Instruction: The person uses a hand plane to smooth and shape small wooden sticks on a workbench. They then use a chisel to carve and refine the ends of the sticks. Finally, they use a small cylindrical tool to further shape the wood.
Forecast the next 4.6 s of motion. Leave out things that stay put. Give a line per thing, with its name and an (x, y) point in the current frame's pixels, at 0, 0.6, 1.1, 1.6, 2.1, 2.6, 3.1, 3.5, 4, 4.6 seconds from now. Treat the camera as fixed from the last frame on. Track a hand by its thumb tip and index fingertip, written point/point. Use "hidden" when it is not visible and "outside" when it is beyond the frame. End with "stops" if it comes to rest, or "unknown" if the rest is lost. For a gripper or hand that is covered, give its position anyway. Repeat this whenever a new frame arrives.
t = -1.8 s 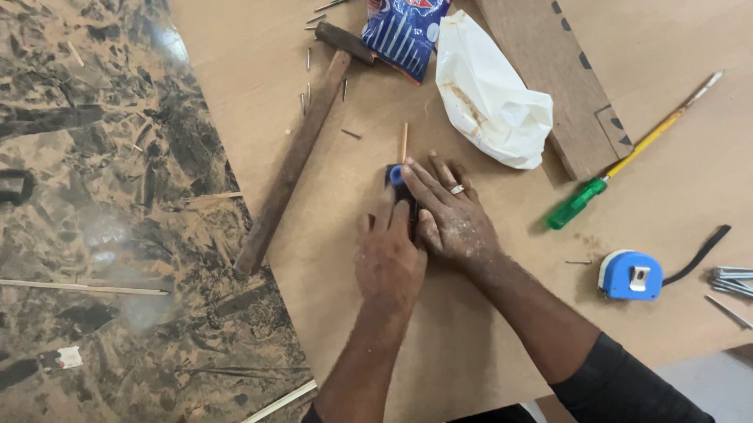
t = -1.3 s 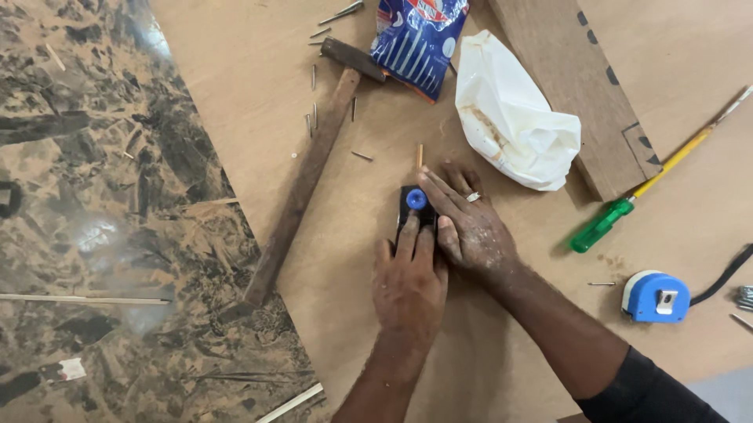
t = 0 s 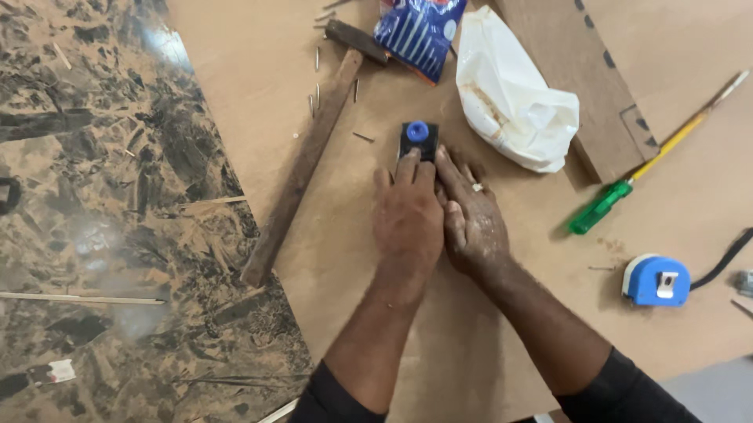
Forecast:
black and orange hand plane with blue knob: (415, 168) (414, 143) (379, 111) (385, 224) (402, 243) (378, 233) stops
thin wooden stick: hidden hidden (407, 196) (403, 203) (479, 222) (459, 203) (438, 185) (428, 188) (446, 181) (466, 173)
hammer with dark brown wooden handle: (309, 153) (309, 153) (309, 153) (309, 153) (309, 153) (309, 152) (336, 167) (321, 174) (339, 160) (349, 211)
left hand: (439, 194)/(430, 172) (441, 157)/(432, 133) (380, 102)/(381, 95) (365, 220)/(371, 206) (421, 244)/(407, 227) (313, 175)/(279, 149) (336, 224)/(322, 199) (326, 219)/(311, 193) (331, 217)/(311, 201) (445, 259)/(404, 224)
right hand: (446, 205)/(443, 159) (454, 168)/(444, 127) (456, 157)/(448, 117) (410, 196)/(415, 183) (474, 178)/(465, 187) (462, 206)/(468, 189) (446, 194)/(451, 175) (441, 192)/(446, 178) (457, 183)/(463, 167) (456, 139)/(468, 142)

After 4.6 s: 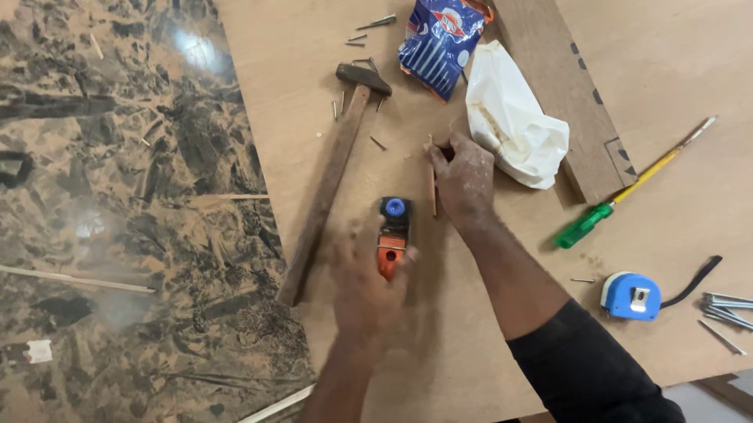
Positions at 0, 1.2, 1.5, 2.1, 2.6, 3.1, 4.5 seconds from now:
black and orange hand plane with blue knob: (393, 247) (407, 243) (409, 231) (409, 229) (407, 227) (402, 147) (377, 244)
thin wooden stick: (432, 179) (413, 179) (413, 179) (413, 179) (413, 179) hidden (405, 186)
left hand: (405, 254)/(371, 216) (425, 269)/(418, 229) (425, 262)/(418, 228) (430, 255)/(418, 212) (427, 255)/(419, 216) (427, 164)/(416, 127) (402, 252)/(385, 222)
right hand: (427, 149)/(438, 154) (426, 266)/(419, 220) (430, 256)/(418, 216) (435, 252)/(425, 204) (435, 234)/(417, 198) (433, 148)/(413, 117) (405, 186)/(419, 188)

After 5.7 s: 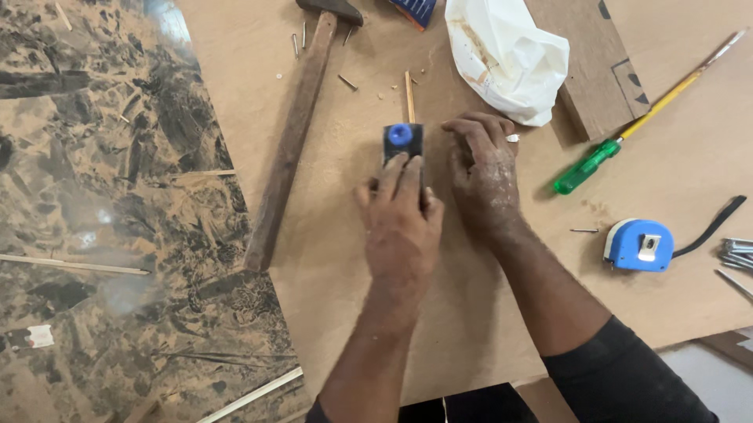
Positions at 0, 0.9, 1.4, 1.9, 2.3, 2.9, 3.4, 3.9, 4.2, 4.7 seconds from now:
black and orange hand plane with blue knob: (402, 179) (417, 173) (405, 183) (404, 155) (401, 115) (381, 240) (379, 279) (378, 284) (367, 296) (384, 303)
thin wooden stick: (411, 112) (411, 112) (411, 112) (411, 112) (401, 165) (386, 252) (372, 331) (435, 332) (431, 335) (381, 335)
left hand: (429, 192)/(417, 156) (435, 184)/(427, 151) (430, 201)/(415, 161) (433, 155)/(417, 119) (427, 120)/(411, 91) (378, 243)/(367, 212) (343, 284)/(366, 242) (351, 303)/(362, 266) (349, 305)/(351, 283) (376, 319)/(380, 289)
right hand: (450, 142)/(448, 127) (457, 147)/(430, 119) (454, 138)/(432, 107) (458, 132)/(437, 102) (458, 135)/(440, 99) (453, 135)/(436, 105) (448, 188)/(445, 155) (446, 255)/(433, 254) (443, 266)/(440, 252) (404, 291)/(400, 274)

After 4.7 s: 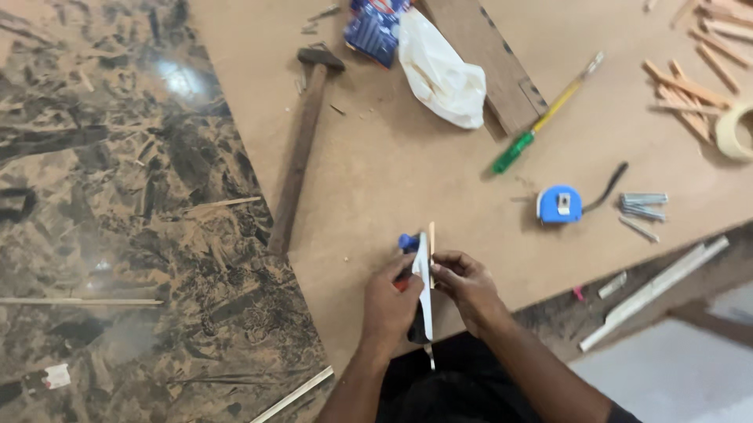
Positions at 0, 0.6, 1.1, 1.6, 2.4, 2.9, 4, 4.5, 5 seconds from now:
black and orange hand plane with blue knob: (419, 286) (353, 282) (400, 308) (440, 287) (449, 164) stops
thin wooden stick: (432, 253) (396, 293) (439, 317) (505, 275) (613, 235) outside outside outside outside
left hand: (420, 276)/(419, 256) (354, 267)/(366, 252) (410, 304)/(414, 277) (461, 284)/(464, 256) (483, 225)/(471, 194) (690, 263)/(672, 243) outside outside outside
right hand: (436, 263)/(430, 254) (405, 306)/(385, 300) (423, 311)/(409, 319) (461, 287)/(454, 290) (535, 256)/(518, 257) (673, 256)/(649, 252) outside outside outside

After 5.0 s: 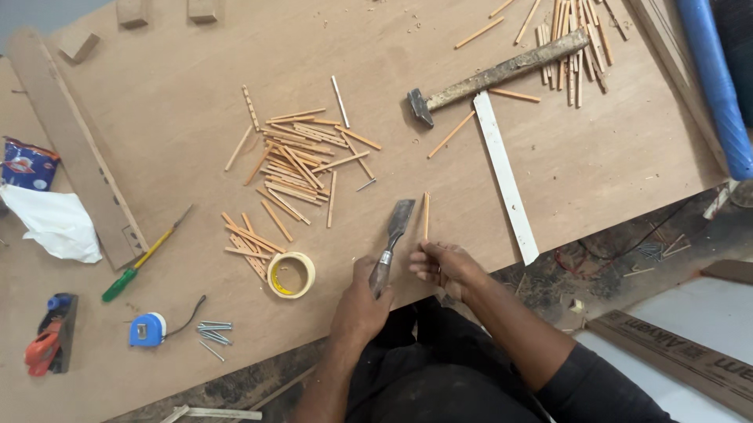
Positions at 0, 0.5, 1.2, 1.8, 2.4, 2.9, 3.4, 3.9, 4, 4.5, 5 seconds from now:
thin wooden stick: (426, 223) (435, 203) (427, 188) (426, 186) (430, 190) (429, 180) (426, 178) (424, 181) (420, 180) (423, 185) (422, 191)
wood-handled chisel: (389, 249) (419, 252) (410, 256) (415, 246) (411, 254) (429, 241) (423, 237) (427, 231) (423, 221) (431, 229) (428, 238)
left hand: (389, 292)/(370, 262) (413, 273)/(405, 239) (417, 246)/(417, 254) (438, 249)/(406, 236) (431, 241)/(405, 225) (438, 227)/(418, 216) (430, 223)/(416, 212) (433, 199)/(419, 193) (431, 196)/(420, 197) (437, 194)/(427, 194) (442, 221)/(426, 214)
right hand: (425, 242)/(417, 251) (438, 221)/(429, 234) (434, 198)/(433, 211) (434, 195)/(435, 206) (440, 195)/(440, 204) (436, 191)/(437, 200) (435, 190)/(435, 199) (432, 197)/(426, 204) (435, 200)/(426, 208) (433, 201)/(434, 212) (435, 208)/(437, 221)

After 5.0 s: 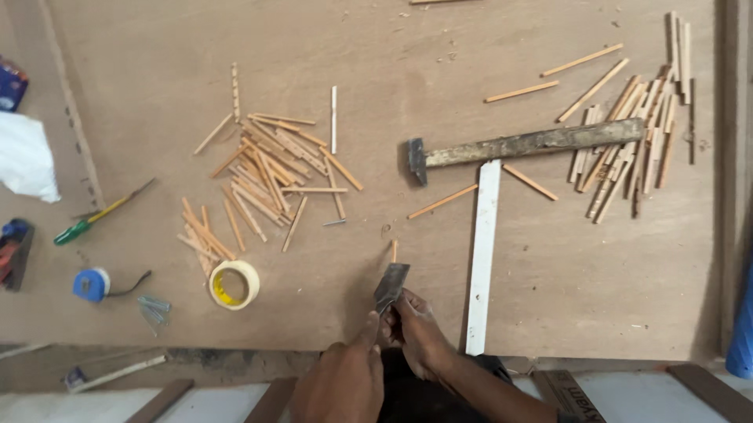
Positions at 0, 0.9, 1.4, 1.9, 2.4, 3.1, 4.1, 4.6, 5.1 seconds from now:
thin wooden stick: (394, 260) (398, 261) (399, 265) (395, 251) (394, 244) (397, 242) (399, 241) (403, 238) hidden
wood-handled chisel: (376, 315) (375, 320) (377, 298) (378, 308) (378, 299) (382, 300) (382, 304) (386, 298) (408, 235)
left hand: (376, 355)/(373, 317) (374, 352)/(371, 317) (373, 331)/(368, 332) (382, 326)/(381, 309) (386, 321)/(382, 308) (390, 323)/(386, 296) (387, 326)/(380, 313) (392, 326)/(386, 292) (399, 281)/(393, 256)
right hand: (399, 287)/(391, 308) (397, 280)/(389, 298) (400, 277)/(392, 294) (404, 284)/(389, 295) (394, 279)/(384, 294) (403, 284)/(388, 297) (394, 284)/(381, 291) (399, 282)/(381, 287) (412, 285)/(391, 282)

